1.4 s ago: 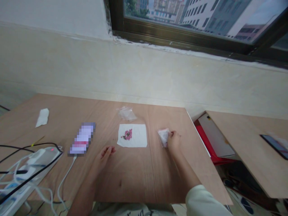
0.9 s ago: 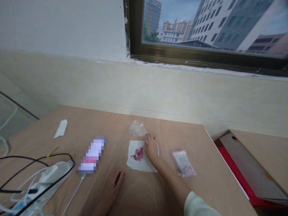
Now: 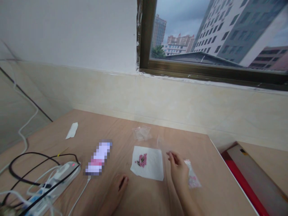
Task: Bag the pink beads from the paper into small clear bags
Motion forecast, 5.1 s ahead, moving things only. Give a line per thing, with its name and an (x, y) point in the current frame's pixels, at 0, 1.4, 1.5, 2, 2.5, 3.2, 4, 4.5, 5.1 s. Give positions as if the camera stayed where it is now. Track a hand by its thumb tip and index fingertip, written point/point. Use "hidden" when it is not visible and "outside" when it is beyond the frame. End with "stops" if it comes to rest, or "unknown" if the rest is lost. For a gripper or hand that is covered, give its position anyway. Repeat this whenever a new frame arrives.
small clear zip bag: (163, 147) (140, 168) (140, 169) (137, 173) (138, 181) (133, 167) stops
left hand: (127, 178)/(128, 180) (144, 179)/(139, 181) (143, 177)/(140, 181) (135, 180)/(136, 173) (139, 194)/(141, 169) (134, 174)/(134, 161) (134, 177)/(133, 164) stops
right hand: (171, 155)/(169, 153) (143, 172)/(143, 179) (144, 172)/(143, 178) (143, 183)/(141, 187) (146, 177)/(145, 183) (147, 164)/(146, 164) (144, 168)/(142, 168) (147, 166)/(145, 165) (141, 169)/(141, 168)

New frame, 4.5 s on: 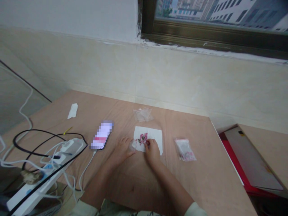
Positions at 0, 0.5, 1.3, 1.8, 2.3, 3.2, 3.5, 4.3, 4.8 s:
small clear zip bag: (135, 145) (135, 145) (134, 146) (135, 145) (135, 145) (135, 145) (135, 144) (137, 144) (142, 147)
right hand: (147, 143)/(146, 142) (142, 146)/(141, 145) (138, 146)/(137, 146) (144, 142)/(143, 141) (141, 144)/(140, 143) (143, 142)/(142, 141) (147, 140)/(146, 139) (136, 146)/(135, 144) (149, 143)/(148, 142)

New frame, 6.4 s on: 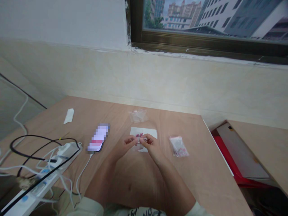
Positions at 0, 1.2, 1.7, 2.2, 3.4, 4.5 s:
small clear zip bag: (139, 143) (177, 144) (181, 148) stops
small clear zip bag: hidden hidden hidden (139, 116) (134, 147) (134, 153)
left hand: (138, 140)/(138, 145) (125, 148)/(125, 149) (123, 151)/(124, 151) (121, 151)/(124, 151) (135, 149)/(135, 153) (134, 160)/(138, 144)
right hand: (141, 140)/(141, 141) (184, 145)/(184, 145) (169, 134)/(168, 132) (141, 118)/(140, 116) (135, 148)/(135, 153) (140, 148)/(140, 152)

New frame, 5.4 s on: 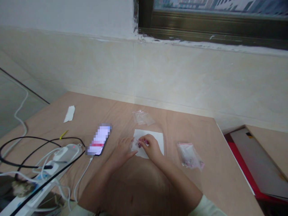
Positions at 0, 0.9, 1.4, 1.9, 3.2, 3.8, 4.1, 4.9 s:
right hand: (141, 141)/(140, 141) (142, 141)/(142, 140) (147, 140)/(147, 140) (147, 141)/(146, 139) (144, 138)/(144, 137) (147, 137)/(147, 138) (139, 141)/(139, 143) (144, 145)/(142, 144)

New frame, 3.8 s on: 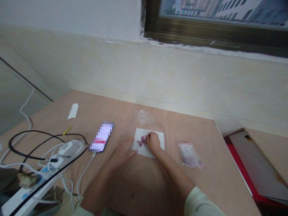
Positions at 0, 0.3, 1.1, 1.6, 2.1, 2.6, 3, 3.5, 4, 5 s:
small clear zip bag: (135, 145) (136, 143) (135, 144) (137, 145) (140, 158) (143, 152) (144, 156) (143, 153) (146, 161) (189, 153)
left hand: (136, 150)/(135, 140) (137, 148)/(136, 138) (136, 150)/(135, 139) (138, 146)/(136, 137) (135, 150)/(136, 149) (138, 149)/(139, 151) (137, 153)/(137, 154) (140, 151)/(140, 154) (142, 157)/(143, 159) (125, 157)/(125, 157)
right hand: (148, 136)/(148, 137) (141, 139)/(140, 140) (146, 144)/(143, 143) (137, 144)/(136, 143) (147, 149)/(146, 153) (150, 149)/(151, 152) (151, 154)/(151, 156) (148, 151)/(148, 153) (149, 157)/(149, 159) (196, 154)/(195, 152)

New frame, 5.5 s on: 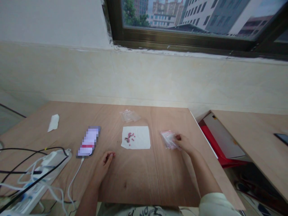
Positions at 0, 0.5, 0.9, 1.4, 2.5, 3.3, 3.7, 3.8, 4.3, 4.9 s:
small clear zip bag: hidden hidden hidden hidden (134, 115) (128, 148) (120, 146) (120, 147) (121, 144) (116, 148)
left hand: (113, 154)/(114, 154) (114, 154)/(114, 154) (113, 155)/(114, 154) (113, 154)/(114, 154) (110, 155)/(113, 156) (119, 153)/(116, 156) (123, 154)/(118, 158) (122, 155)/(119, 159) (121, 150)/(121, 156) (112, 151)/(120, 140)
right hand: (174, 140)/(173, 138) (177, 137)/(177, 137) (175, 133)/(176, 134) (170, 138)/(173, 134) (139, 118)/(137, 116) (136, 148)/(138, 145) (119, 153)/(121, 158) (120, 152)/(122, 158) (120, 150)/(122, 156) (122, 149)/(122, 153)

